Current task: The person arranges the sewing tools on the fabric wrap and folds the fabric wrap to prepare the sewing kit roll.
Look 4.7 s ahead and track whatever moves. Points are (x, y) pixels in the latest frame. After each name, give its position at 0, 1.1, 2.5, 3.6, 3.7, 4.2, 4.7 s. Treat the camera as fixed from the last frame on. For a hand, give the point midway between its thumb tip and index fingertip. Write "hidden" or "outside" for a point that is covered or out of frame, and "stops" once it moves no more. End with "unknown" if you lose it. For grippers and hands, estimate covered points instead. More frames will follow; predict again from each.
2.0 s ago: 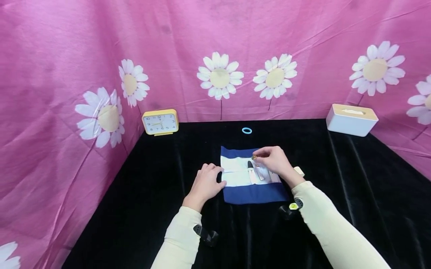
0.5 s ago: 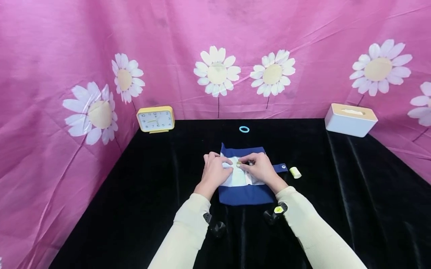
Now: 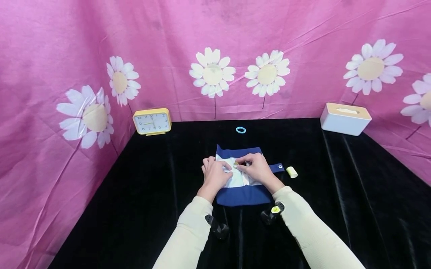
left hand: (235, 173) (236, 171) (236, 171) (236, 171) (235, 171) (229, 169) (222, 166)
right hand: (241, 165) (240, 166) (238, 170) (238, 171) (239, 170) (249, 157) (289, 154)

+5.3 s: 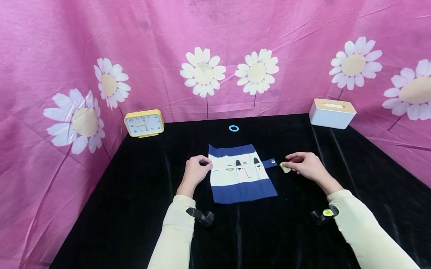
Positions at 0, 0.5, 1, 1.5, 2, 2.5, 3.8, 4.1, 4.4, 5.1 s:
pale yellow thread spool: (285, 167) (285, 166) (265, 153) (234, 154) (223, 159) (220, 162) (219, 165) stops
left hand: (215, 164) (215, 164) (217, 168) (219, 172) (220, 171) stops
right hand: (291, 162) (289, 162) (270, 149) (239, 152) (227, 156) (224, 159) (224, 162) stops

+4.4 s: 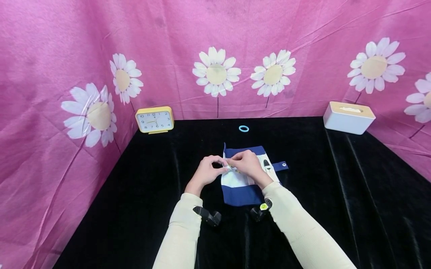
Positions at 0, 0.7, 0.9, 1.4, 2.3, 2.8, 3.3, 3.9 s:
left hand: (231, 169) (230, 170) (230, 169) (230, 168) (231, 170) (231, 169) (227, 159) (226, 157)
right hand: (233, 163) (233, 165) (234, 165) (235, 165) (234, 167) (235, 165) (261, 161) (288, 195)

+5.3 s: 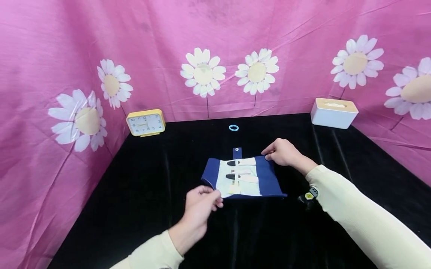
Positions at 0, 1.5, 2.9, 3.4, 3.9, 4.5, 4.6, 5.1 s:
blue and white fabric wrap: (241, 178) (242, 189) (241, 184) (240, 185) (239, 184) (241, 189) (241, 190) (238, 185)
left hand: (223, 196) (227, 217) (212, 191) (214, 194) (226, 205) (221, 192) (219, 191) (214, 185)
right hand: (270, 157) (291, 208) (273, 181) (268, 190) (269, 194) (268, 189) (268, 187) (264, 180)

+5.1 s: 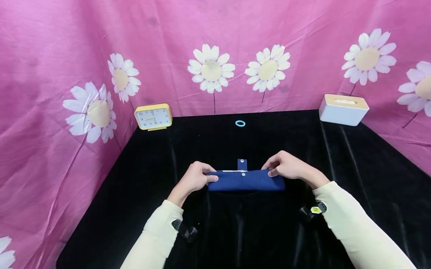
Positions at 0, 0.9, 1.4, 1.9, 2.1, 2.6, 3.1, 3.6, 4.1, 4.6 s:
right hand: (272, 176) (247, 163) (247, 170) (247, 178) (247, 179) (248, 179) (248, 179) (249, 179) (246, 177) (246, 175)

